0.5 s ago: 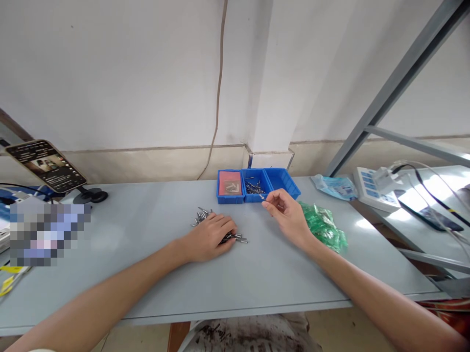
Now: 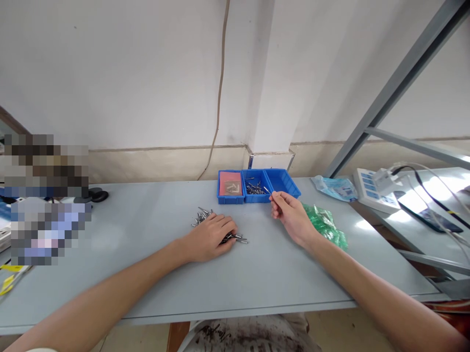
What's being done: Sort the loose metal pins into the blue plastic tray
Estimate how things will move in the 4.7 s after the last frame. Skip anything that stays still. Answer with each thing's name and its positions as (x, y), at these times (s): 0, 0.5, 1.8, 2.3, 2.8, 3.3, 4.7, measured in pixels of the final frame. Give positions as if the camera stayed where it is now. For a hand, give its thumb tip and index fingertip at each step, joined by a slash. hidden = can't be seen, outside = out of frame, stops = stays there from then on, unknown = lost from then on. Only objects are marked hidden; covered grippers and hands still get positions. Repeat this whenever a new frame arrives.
small metal pin: (268, 193) (269, 194) (248, 217) (249, 230) (254, 226) (249, 234) (244, 235)
right hand: (273, 191)/(273, 202) (269, 195)/(268, 197) (256, 214)/(257, 218) (252, 224)/(255, 227) (256, 216)/(249, 221) (249, 227)/(249, 232) (247, 233)/(249, 236)

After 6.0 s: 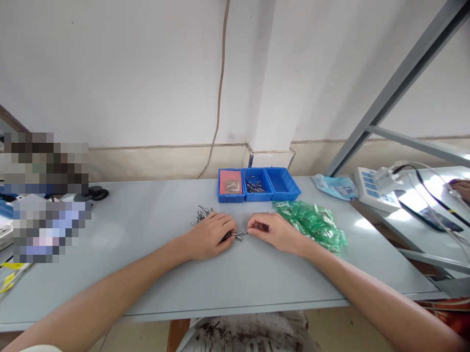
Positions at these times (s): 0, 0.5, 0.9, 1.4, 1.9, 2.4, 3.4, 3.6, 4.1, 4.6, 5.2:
small metal pin: (245, 233) (245, 233) (244, 233) (244, 233) (251, 218) (263, 201) (258, 199) (258, 198) (256, 200) (261, 198) (256, 199)
right hand: (249, 230)/(250, 233) (250, 231)/(250, 234) (249, 232)/(250, 234) (249, 231)/(249, 234) (252, 219)/(249, 220) (260, 202)/(259, 209) (263, 202)/(258, 205) (261, 202)/(260, 204) (260, 203)/(259, 206) (264, 199)/(260, 208) (259, 205)/(258, 206)

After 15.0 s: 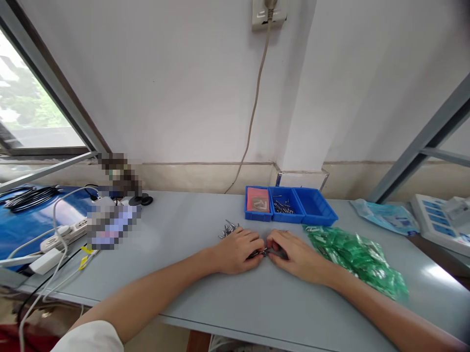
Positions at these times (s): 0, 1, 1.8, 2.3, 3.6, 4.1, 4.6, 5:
small metal pin: (267, 251) (273, 222) (280, 220) stops
right hand: (273, 253)/(272, 251) (278, 227)/(275, 228) (281, 225)/(282, 229) (283, 223)/(285, 226) stops

